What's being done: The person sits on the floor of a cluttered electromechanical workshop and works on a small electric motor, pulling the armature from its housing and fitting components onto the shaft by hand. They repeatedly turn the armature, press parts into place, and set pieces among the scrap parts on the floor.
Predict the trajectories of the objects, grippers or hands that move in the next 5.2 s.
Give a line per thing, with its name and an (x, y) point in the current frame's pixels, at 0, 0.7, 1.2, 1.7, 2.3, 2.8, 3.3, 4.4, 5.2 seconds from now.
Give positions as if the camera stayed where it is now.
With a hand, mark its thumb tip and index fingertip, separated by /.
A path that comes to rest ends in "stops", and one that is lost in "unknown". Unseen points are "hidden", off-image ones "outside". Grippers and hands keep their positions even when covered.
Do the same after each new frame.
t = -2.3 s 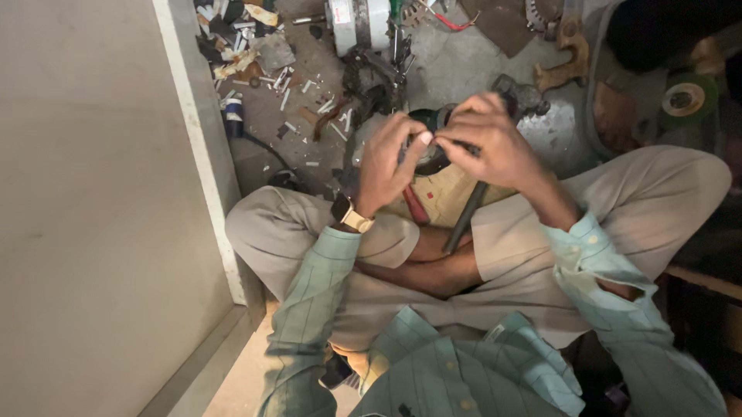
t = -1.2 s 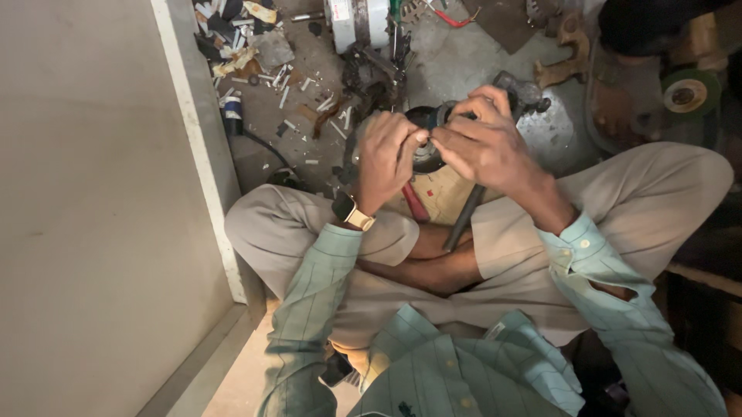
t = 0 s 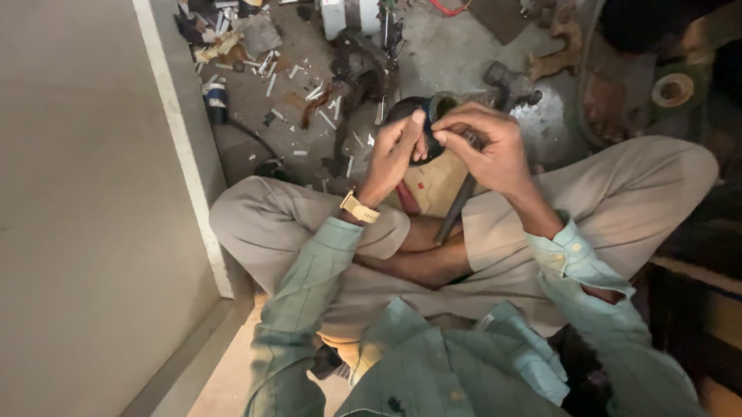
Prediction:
thin copper-coloured wire: (430, 127) (458, 117) (459, 114) (456, 118) (454, 116) (458, 122) (448, 140) (443, 139) (432, 148)
left hand: (416, 117)/(421, 148) (437, 185)/(427, 178) (439, 184)/(431, 175) (439, 185)/(429, 176) (437, 184)/(429, 174) (441, 164)/(430, 158) (438, 151)/(438, 145) (431, 146)/(429, 139) (420, 146)/(427, 150)
right hand: (441, 136)/(442, 126) (461, 123)/(463, 114) (463, 118)/(466, 107) (458, 125)/(460, 117) (457, 123)/(460, 114) (461, 127)/(464, 120) (457, 140)/(457, 134) (454, 146)/(450, 131) (447, 152)/(445, 145)

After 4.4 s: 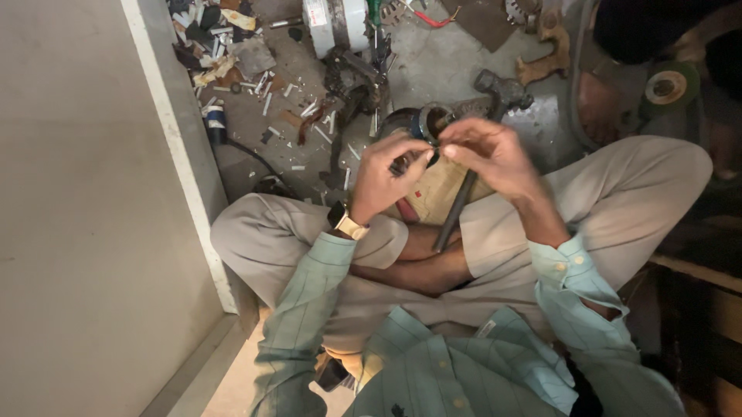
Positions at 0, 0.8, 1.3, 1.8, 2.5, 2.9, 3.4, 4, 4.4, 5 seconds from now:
thin copper-coloured wire: (438, 147) (428, 157) (437, 149) (431, 153) (435, 145) (429, 146) (431, 145) (449, 129) (446, 127) (473, 115)
left hand: (427, 155)/(424, 148) (416, 155)/(423, 158) (430, 155)/(427, 140) (423, 145)/(429, 155) (422, 150)/(419, 143) (416, 141)/(415, 139) (422, 139)/(423, 148) (425, 148)/(422, 146) (420, 143)/(416, 142) (402, 129)/(400, 131)
right hand: (449, 153)/(445, 139) (442, 160)/(440, 153) (447, 152)/(447, 146) (439, 156)/(439, 148) (445, 148)/(444, 141) (437, 151)/(438, 141) (439, 147)/(442, 139) (468, 126)/(465, 121) (460, 136)/(457, 123) (488, 106)/(484, 102)

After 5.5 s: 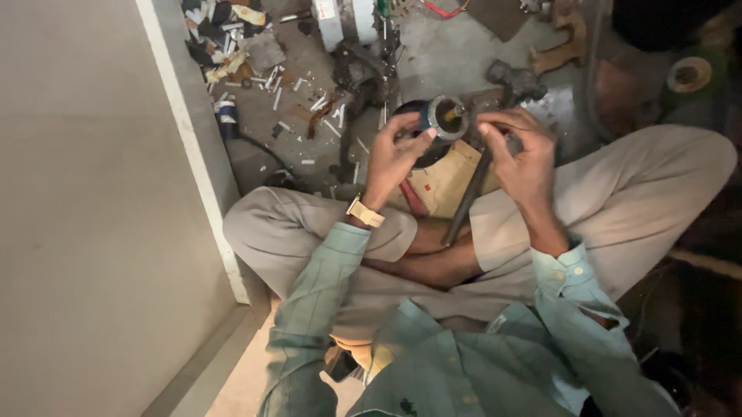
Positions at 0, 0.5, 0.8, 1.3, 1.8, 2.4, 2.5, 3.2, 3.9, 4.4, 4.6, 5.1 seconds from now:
blue-banded motor armature with shaft: (444, 119) (444, 118) (441, 130) (404, 143) (414, 146) (419, 146) stops
thin copper-coloured wire: (475, 122) (469, 131) (466, 137) (437, 157) (438, 165) (432, 173) (431, 172) (431, 168) (428, 167) (440, 159) hidden hidden
left hand: (432, 130)/(422, 114) (442, 132)/(419, 103) (431, 144)/(418, 112) (383, 153)/(380, 128) (400, 164)/(386, 126) (401, 163)/(394, 127) (401, 163)/(392, 128) (402, 160)/(395, 127) stops
right hand: (484, 127)/(484, 117) (477, 131)/(481, 124) (470, 139)/(475, 130) (447, 157)/(455, 153) (445, 164)/(450, 160) (440, 173)/(444, 171) (439, 174)/(443, 173) (437, 174)/(439, 167) (433, 171)/(442, 148) (445, 163)/(449, 154) (463, 142)/(468, 128) (436, 159)/(433, 143)

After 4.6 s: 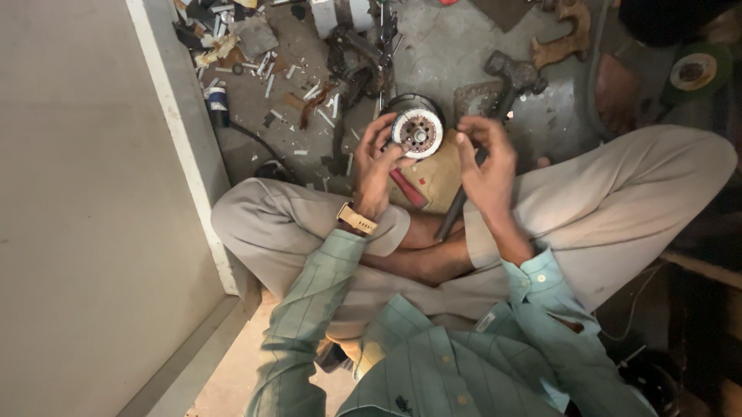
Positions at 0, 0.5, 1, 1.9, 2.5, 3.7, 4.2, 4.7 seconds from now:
blue-banded motor armature with shaft: (416, 133) (415, 135) (412, 127) (419, 124) (425, 128) (433, 131) (439, 135) (429, 127)
left hand: (400, 147)/(395, 116) (398, 146)/(394, 117) (392, 139)/(389, 114) (421, 131)/(414, 132) (427, 138)/(420, 135) (433, 149)/(433, 141) (435, 144)/(436, 136) (426, 133)/(426, 126)
right hand: (460, 135)/(466, 120) (433, 151)/(430, 135) (424, 142)/(420, 133) (434, 147)/(430, 137) (438, 158)/(439, 151) (443, 164)/(448, 158) (443, 160)/(448, 152) (435, 149)/(441, 138)

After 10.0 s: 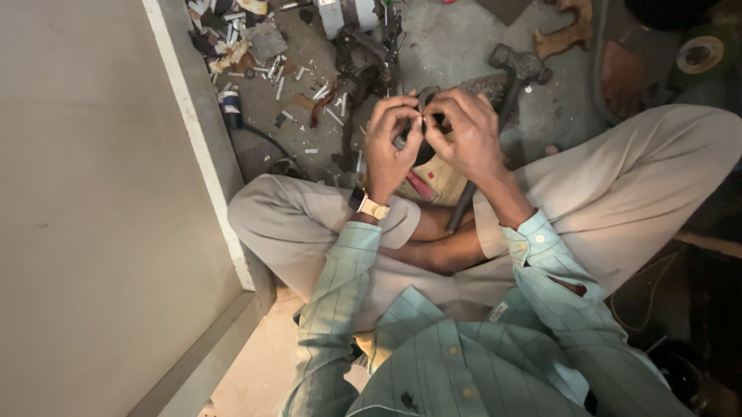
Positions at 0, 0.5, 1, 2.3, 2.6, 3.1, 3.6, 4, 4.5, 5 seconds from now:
left hand: (418, 120)/(416, 112) (417, 120)/(416, 113) (420, 119)/(420, 113) (421, 126)/(421, 113) (420, 124)/(422, 111) (410, 118)/(414, 109) (405, 115)/(406, 109) (401, 114)/(403, 109) (400, 121)/(397, 112) (392, 116)/(391, 114)
right hand: (429, 121)/(433, 111) (427, 119)/(433, 111) (430, 117)/(438, 106) (432, 116)/(440, 104) (432, 115)/(439, 104) (436, 111)/(431, 97) (418, 120)/(419, 104) (425, 113)/(425, 106) (429, 105)/(432, 103) (429, 106)/(430, 102)

